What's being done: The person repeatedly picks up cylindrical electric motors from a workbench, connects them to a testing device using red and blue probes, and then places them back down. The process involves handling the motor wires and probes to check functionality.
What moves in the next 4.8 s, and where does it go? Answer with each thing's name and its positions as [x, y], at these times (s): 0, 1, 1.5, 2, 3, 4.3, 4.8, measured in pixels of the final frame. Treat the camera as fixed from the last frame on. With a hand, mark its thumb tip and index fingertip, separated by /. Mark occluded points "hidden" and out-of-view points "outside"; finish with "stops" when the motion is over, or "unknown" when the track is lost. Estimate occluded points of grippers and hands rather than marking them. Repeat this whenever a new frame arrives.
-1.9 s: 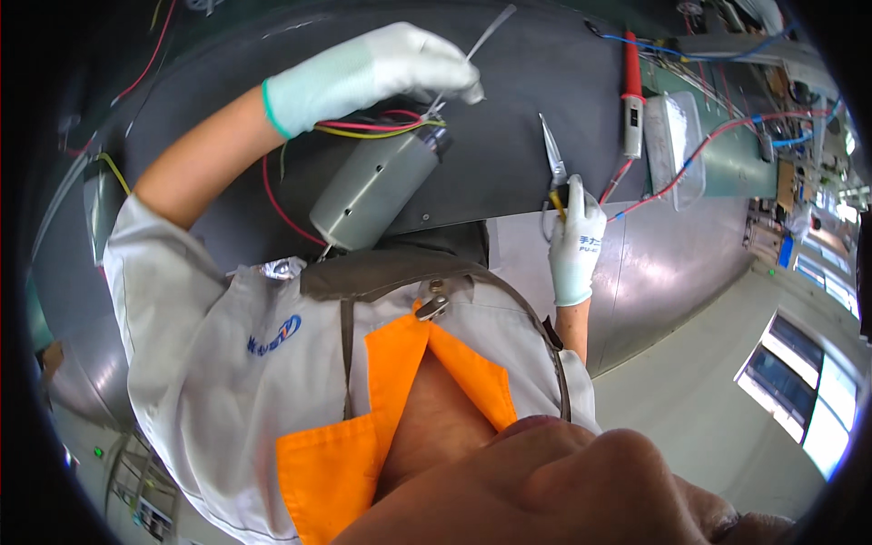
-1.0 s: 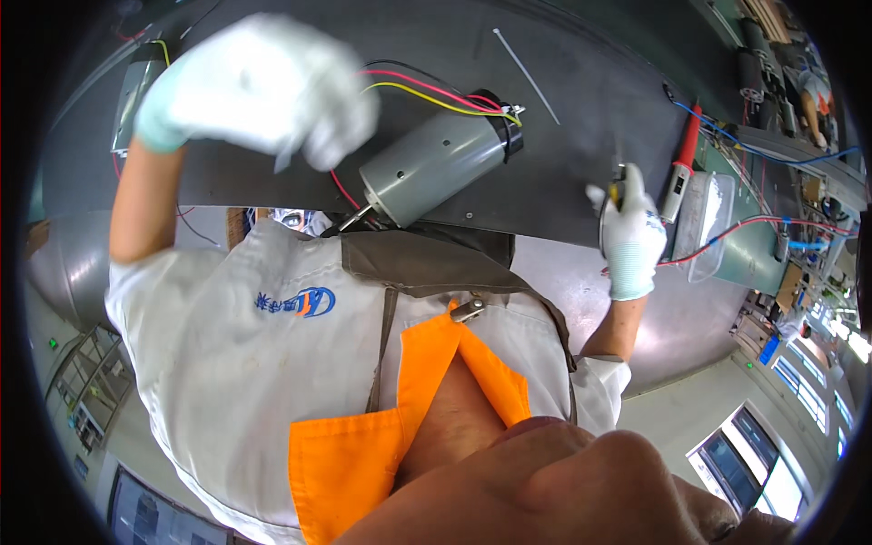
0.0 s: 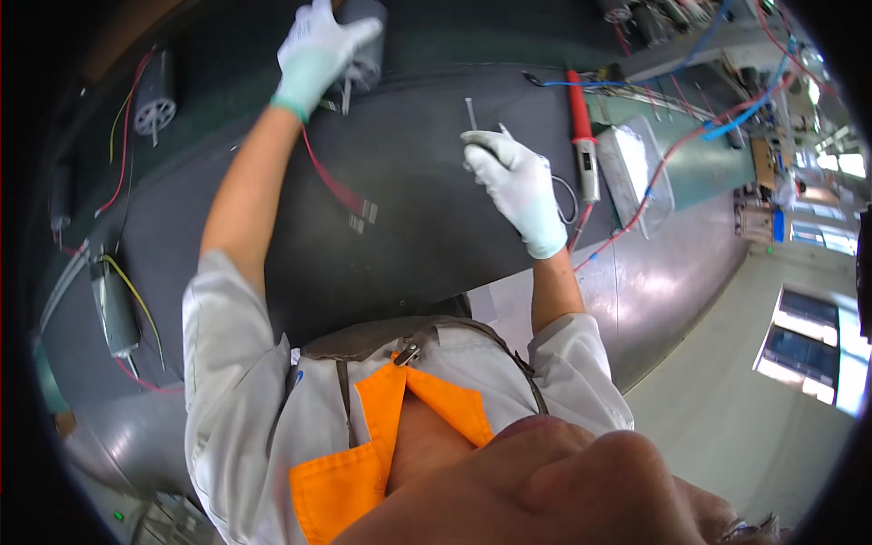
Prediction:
grey cylindrical motor with wires: [360, 44] hidden hidden hidden [296, 8] [296, 8] hidden
grey cylindrical motor with wires: [114, 311] [114, 311] [114, 311] [114, 311] [114, 311] [121, 328] [317, 246]
red test probe: [582, 136] [582, 136] [582, 136] [582, 136] [418, 75] [555, 135] [555, 135]
black test clip on blue cable: [533, 79] [431, 180] [419, 130] [411, 125] [355, 139] hidden hidden
left hand: [366, 28]/outside [371, 108]/[399, 115] [375, 97]/[396, 100] [366, 102]/[398, 112] [309, 110]/[345, 105] [127, 293]/[94, 287] [334, 229]/[280, 189]
right hand: [478, 151]/[475, 139] [416, 197]/[400, 169] [419, 142]/[411, 89] [399, 142]/[397, 88] [443, 86]/[439, 71] [382, 162]/[374, 146] [349, 236]/[361, 177]

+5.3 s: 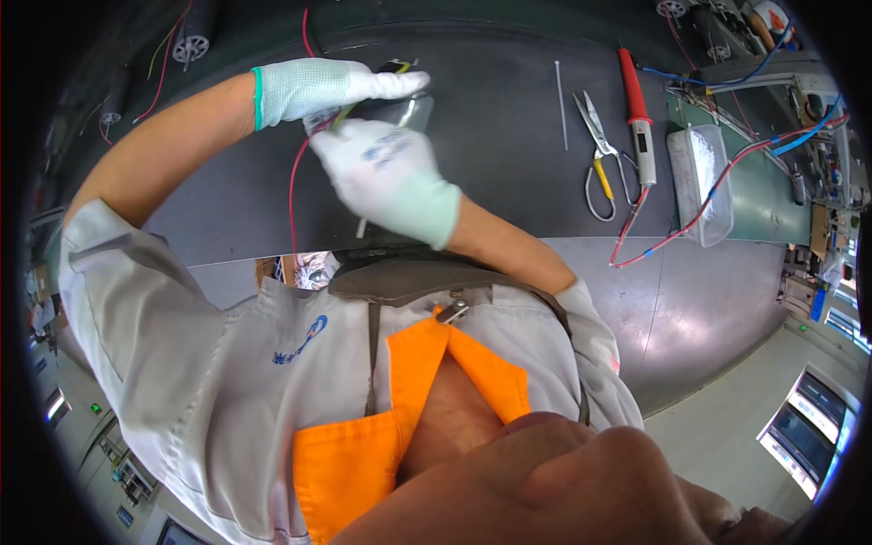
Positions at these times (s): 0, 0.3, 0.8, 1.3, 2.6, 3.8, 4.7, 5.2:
grey cylindrical motor with wires: [402, 120] [378, 140] [391, 147] [371, 146] [412, 167] [437, 171] [426, 171] [427, 166]
scissors with yellow handle: [604, 151] [604, 151] [604, 151] [604, 151] [604, 151] [604, 151] [604, 151] [573, 188]
white zip tie: [561, 105] [515, 112] [436, 131] [365, 156] [459, 92] [488, 108] [479, 93] [499, 59]
left hand: [414, 76]/[373, 122] [398, 78]/[361, 125] [393, 102]/[359, 135] [375, 102]/[324, 147] [435, 99]/[440, 99] [445, 137]/[454, 125] [430, 149]/[435, 123] [501, 82]/[496, 96]
right hand: [341, 170]/[335, 158] [490, 90]/[480, 70] [563, 67]/[570, 62] [424, 103]/[415, 101] [475, 88]/[476, 61] [512, 93]/[506, 92] [500, 49]/[486, 53] [567, 241]/[588, 200]

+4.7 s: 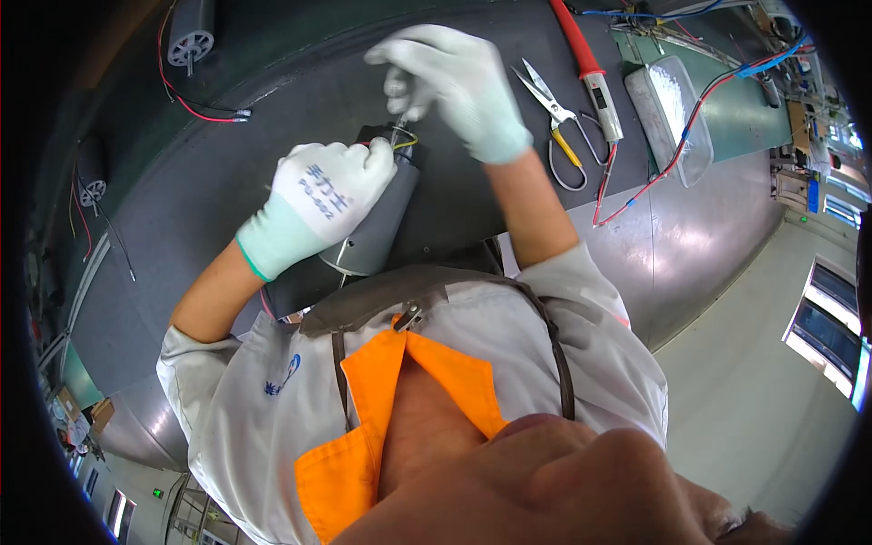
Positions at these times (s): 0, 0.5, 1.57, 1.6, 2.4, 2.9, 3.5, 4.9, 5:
grey cylindrical motor with wires: [376, 211] [201, 18] stops
scissors with yellow handle: [560, 117] [538, 163] [540, 130] [554, 132] stops
red test probe: [590, 72] [590, 72] [590, 72] [590, 72] [590, 72] [590, 72] [590, 72] [376, 34] [395, 35]
black test clip on blue cable: hidden hidden hidden hidden hidden [429, 148] [418, 90] [364, 105] [363, 106]
white zip tie: [402, 116] [411, 68] [248, 346] [247, 351] hidden hidden hidden hidden hidden
left hand: [374, 180]/[369, 151] [424, 89]/[424, 100] [262, 306]/[257, 289] [273, 291]/[258, 261] [277, 76]/[285, 58] [342, 91]/[380, 90] [337, 78]/[369, 66] [298, 89]/[333, 72] [303, 86]/[339, 72]
right hand: [411, 50]/[397, 58] [545, 216]/[556, 171] [533, 144]/[539, 108] [516, 152]/[518, 124] [597, 21]/[597, 15] [445, 148]/[436, 150] [404, 116]/[393, 50] [404, 39]/[397, 19] [428, 37]/[422, 15]

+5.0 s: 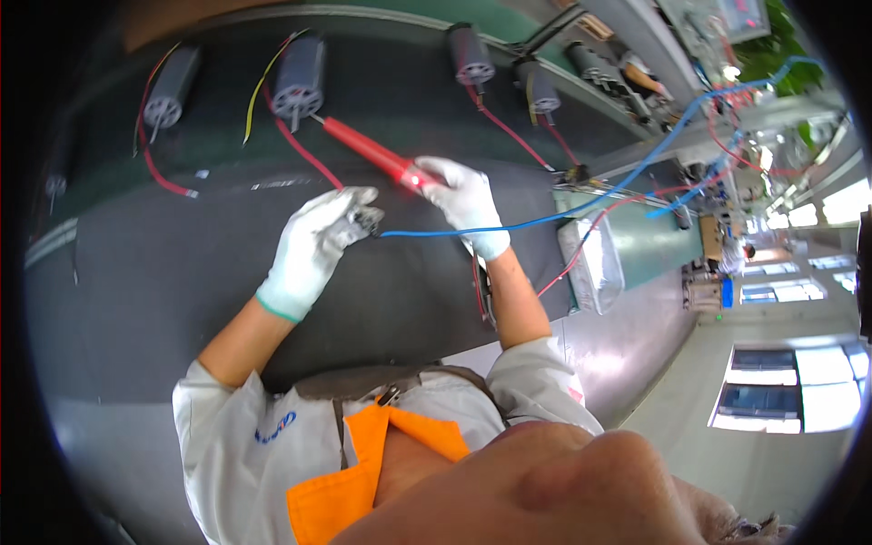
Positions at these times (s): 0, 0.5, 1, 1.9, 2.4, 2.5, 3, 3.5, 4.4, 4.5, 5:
grey cylindrical motor with wires: [470, 54] [470, 54] [470, 54] [363, 241] [340, 250] [341, 250] [330, 259] [338, 281] [342, 319] [339, 320] [348, 324]
red test probe: [406, 173] [532, 235] stops
black test clip on blue cable: [365, 225] [379, 222] [430, 200] [511, 169] stops
white zip tie: hidden hidden hidden hidden hidden hidden hidden hidden [341, 276] [340, 275] [383, 242]
left hand: [343, 193]/[369, 193] [355, 185]/[373, 195] [316, 182]/[319, 138] [343, 215]/[351, 170] [303, 240]/[283, 214] [303, 234]/[298, 235] [321, 192]/[299, 245] [345, 222]/[324, 223] [348, 240]/[318, 288] [342, 234]/[326, 275] [358, 250]/[359, 249]
right hand: [432, 185]/[431, 164] [455, 238]/[439, 206] [461, 136]/[483, 101] [407, 289]/[397, 238] [365, 227]/[359, 210] [369, 238]/[366, 234] [255, 391]/[249, 377] [585, 229]/[591, 216] [359, 304]/[356, 289] [358, 300]/[355, 284] [401, 245]/[396, 214]

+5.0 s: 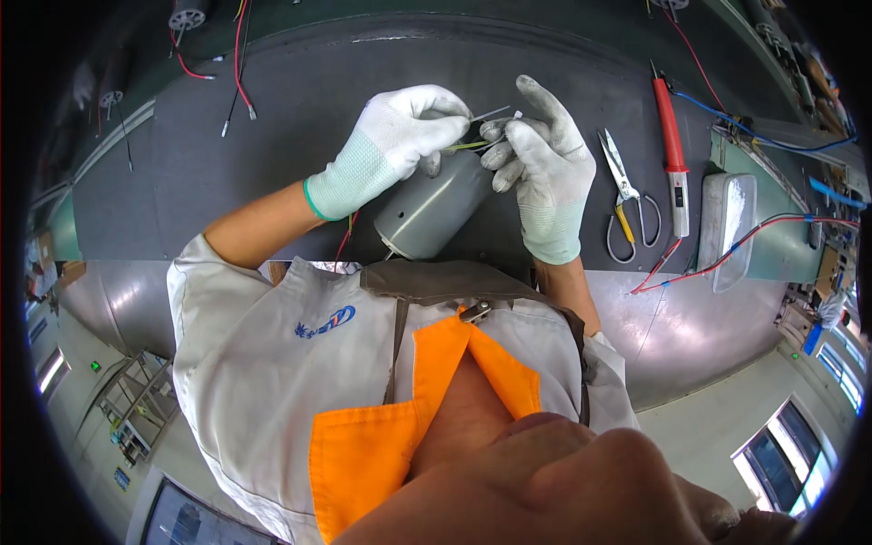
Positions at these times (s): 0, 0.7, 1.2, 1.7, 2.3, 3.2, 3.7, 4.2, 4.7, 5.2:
grey cylindrical motor with wires: [433, 204] [443, 211] [451, 213] [442, 217] [439, 202] outside stops
scissors with yellow handle: [627, 193] [627, 193] [627, 193] [627, 193] [627, 194] [561, 212] [640, 197] stops
black test clip on blue cable: [668, 84] [668, 84] [668, 84] [668, 84] [668, 84] [668, 84] [668, 84] [668, 84] [626, 80] [556, 140]
white zip tie: [496, 117] [510, 137] [528, 128] [535, 191] [571, 111] [541, 109] hidden hidden hidden hidden
left hand: [461, 120]/[466, 120] [500, 131]/[510, 120] [484, 152]/[495, 137] [495, 181]/[496, 173] [510, 158]/[525, 142] [547, 70]/[555, 99] [365, 257]/[373, 136] [439, 16]/outside [445, 116]/[473, 126] [475, 80]/[511, 85]
right hand: [517, 126]/[519, 88] [523, 130]/[505, 112] [558, 113]/[551, 109] [572, 158]/[543, 161] [630, 216]/[645, 196] [536, 244]/[568, 192] [518, 219]/[510, 230] [554, 46]/[553, 27] [655, 97]/[641, 95] [555, 173]/[554, 92]

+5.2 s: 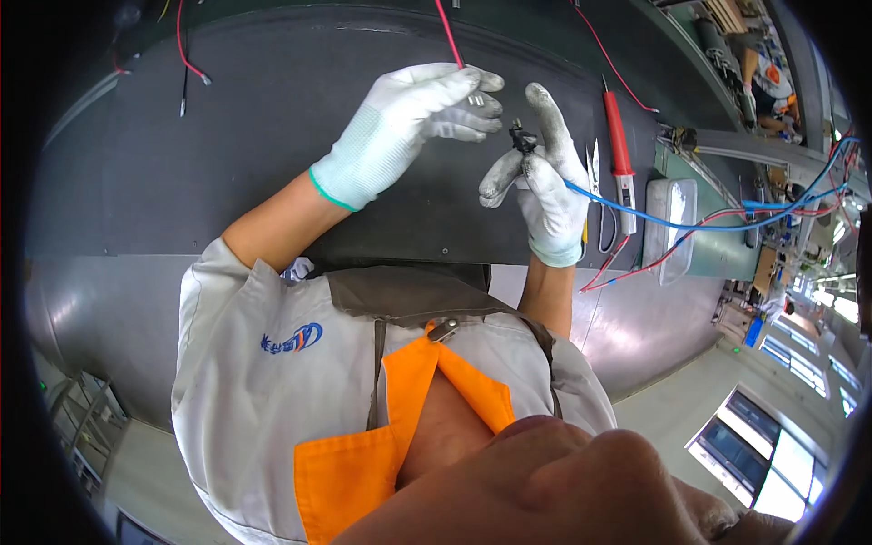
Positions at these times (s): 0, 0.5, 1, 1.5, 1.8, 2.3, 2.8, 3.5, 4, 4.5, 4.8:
grey cylindrical motor with wires: outside outside outside outside outside outside outside outside outside [430, 146] [433, 144]
red test probe: [621, 170] [621, 170] [621, 170] [616, 161] [528, 57] [563, 96] [646, 168] stops
black test clip on blue cable: [522, 139] [504, 126] [493, 116] [441, 99] [439, 105] [450, 99] [464, 109] [623, 118] stops
left hand: [463, 73]/[490, 83] [467, 77]/[499, 78] [461, 84]/[496, 86] [401, 64]/[440, 67] [394, 70]/[431, 69] [412, 67]/[447, 72] [410, 44]/[422, 72] outside outside [419, 116]/[405, 101] [388, 120]/[391, 105]
right hand: [537, 159]/[528, 93] [525, 146]/[511, 76] [510, 131]/[504, 69] [611, 184]/[632, 160] [555, 89]/[556, 59] [576, 113]/[583, 95] [535, 144]/[510, 103] outside [569, 35]/[572, 34] [477, 206]/[468, 182] [475, 144]/[479, 122]

